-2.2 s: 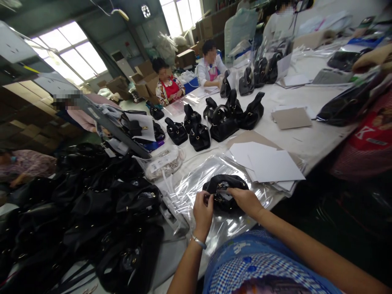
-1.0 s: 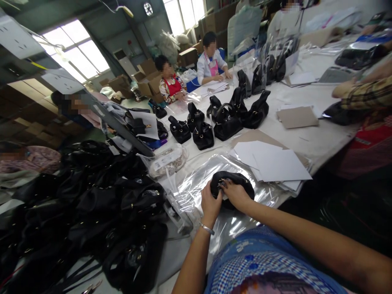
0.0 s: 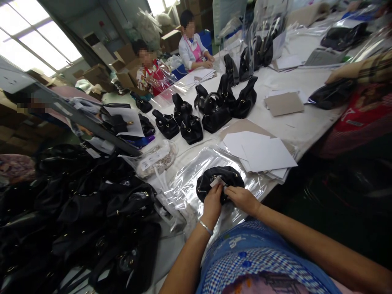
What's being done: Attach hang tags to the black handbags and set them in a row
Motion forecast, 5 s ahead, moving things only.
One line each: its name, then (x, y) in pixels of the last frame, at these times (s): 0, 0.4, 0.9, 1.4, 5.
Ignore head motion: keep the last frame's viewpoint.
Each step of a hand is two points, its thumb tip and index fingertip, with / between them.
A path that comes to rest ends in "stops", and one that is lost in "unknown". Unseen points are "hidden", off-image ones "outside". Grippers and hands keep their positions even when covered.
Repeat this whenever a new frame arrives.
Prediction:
small white hang tag: (216, 181) (219, 186) (219, 191) (218, 181) hidden
left hand: (220, 194)/(225, 183) (216, 202)/(224, 195) (215, 176)/(216, 172) (216, 170)/(217, 173) unknown
right hand: (228, 195)/(226, 196) (230, 194)/(222, 188) (234, 196)/(222, 191) (237, 197)/(220, 191) unknown

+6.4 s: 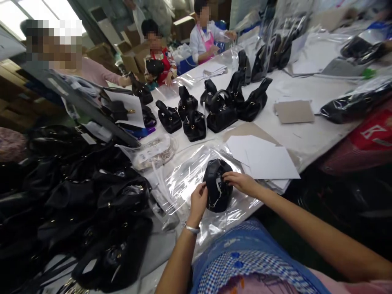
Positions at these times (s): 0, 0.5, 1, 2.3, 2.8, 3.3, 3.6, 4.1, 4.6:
black handbag: (217, 185) (220, 185) (224, 182) (223, 178) (223, 178) (222, 179) (222, 173) (221, 170) (219, 171)
left hand: (208, 187)/(210, 183) (209, 183)/(211, 179) (218, 178)/(211, 174) (219, 179)/(215, 177) (219, 180)/(215, 177) (219, 172)/(215, 169) (215, 161)/(216, 163) (219, 164)/(220, 167) (217, 175)/(212, 171)
right hand: (229, 183)/(223, 182) (223, 183)/(221, 177) (226, 185)/(220, 180) (225, 181)/(221, 180) (224, 180)/(220, 177) (229, 178)/(230, 180) (228, 179)/(228, 181) (230, 153)/(228, 161) (208, 142)/(207, 140)

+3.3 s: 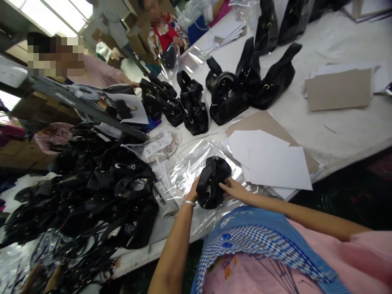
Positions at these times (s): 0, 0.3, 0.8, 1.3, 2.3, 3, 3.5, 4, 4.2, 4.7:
black handbag: (213, 182) (212, 177) (203, 180) (203, 179) (207, 188) (217, 185) (220, 183) (219, 180) stops
left hand: (208, 176)/(207, 171) (203, 167)/(208, 166) (198, 177)/(201, 177) (200, 185)/(198, 178) (172, 200)/(173, 190) (200, 176)/(199, 171) (211, 169)/(213, 165) (208, 165)/(211, 161) (204, 179)/(207, 173) (207, 179)/(207, 173)
right hand: (220, 182)/(224, 182) (217, 184)/(219, 184) (215, 162)/(216, 168) (206, 138)/(206, 135) (224, 180)/(220, 178) (234, 193)/(228, 195) (210, 179)/(210, 184) unknown

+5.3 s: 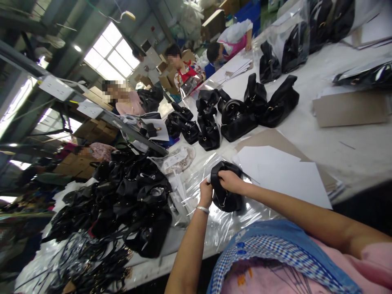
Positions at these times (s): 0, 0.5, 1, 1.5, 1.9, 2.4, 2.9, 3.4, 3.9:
black handbag: (227, 187) (229, 185) (230, 185) (224, 186) (221, 185) (220, 184) (224, 185) (212, 184) (211, 188)
white foam strip: (207, 180) (208, 183) (210, 181) (215, 180) (217, 181) (225, 180) (227, 184) (203, 180) (210, 180)
left hand: (216, 180)/(217, 178) (215, 186)/(215, 185) (215, 184)/(214, 181) (218, 184)/(220, 183) (217, 184)/(220, 182) (218, 200)/(217, 187) (219, 201)/(219, 196) (200, 185)/(208, 182) (209, 185)/(218, 190)
right hand: (218, 178)/(217, 181) (222, 179)/(218, 180) (225, 184)/(221, 186) (228, 195)/(225, 194) (229, 189)/(226, 188) (229, 186)/(227, 185) (227, 191)/(224, 192) (225, 186)/(223, 181) (214, 185)/(218, 178)

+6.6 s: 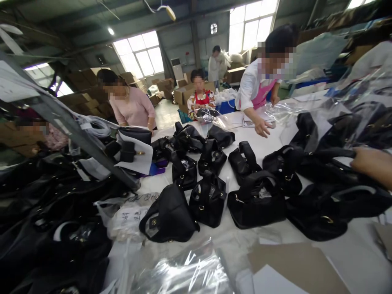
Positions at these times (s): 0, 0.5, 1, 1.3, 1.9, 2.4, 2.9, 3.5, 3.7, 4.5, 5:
black handbag: (208, 201) (206, 203) (191, 264) outside outside outside outside outside outside outside outside
right hand: (343, 159)/(342, 159) (198, 175)/(199, 181) (139, 286)/(146, 256) unknown

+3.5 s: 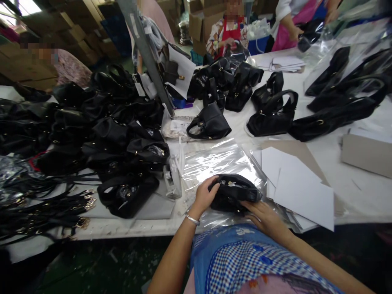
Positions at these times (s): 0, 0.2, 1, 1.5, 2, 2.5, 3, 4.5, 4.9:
black handbag: (235, 194) (235, 194) (238, 203) (238, 202) (239, 202) (238, 201) (238, 202) (237, 190) (237, 192)
left hand: (219, 185)/(220, 176) (228, 183)/(229, 175) (233, 187)/(234, 184) (231, 186)/(233, 185) (230, 185)/(233, 184) (232, 192)/(233, 182) (226, 188)/(230, 183) (227, 182)/(229, 177) (181, 205)/(181, 203)
right hand: (248, 213)/(240, 203) (247, 207)/(240, 203) (245, 211)/(233, 197) (233, 210)/(230, 198) (233, 210)/(227, 194) (232, 209)/(226, 196) (237, 209)/(228, 192) (248, 203)/(238, 198) (259, 225)/(249, 216)

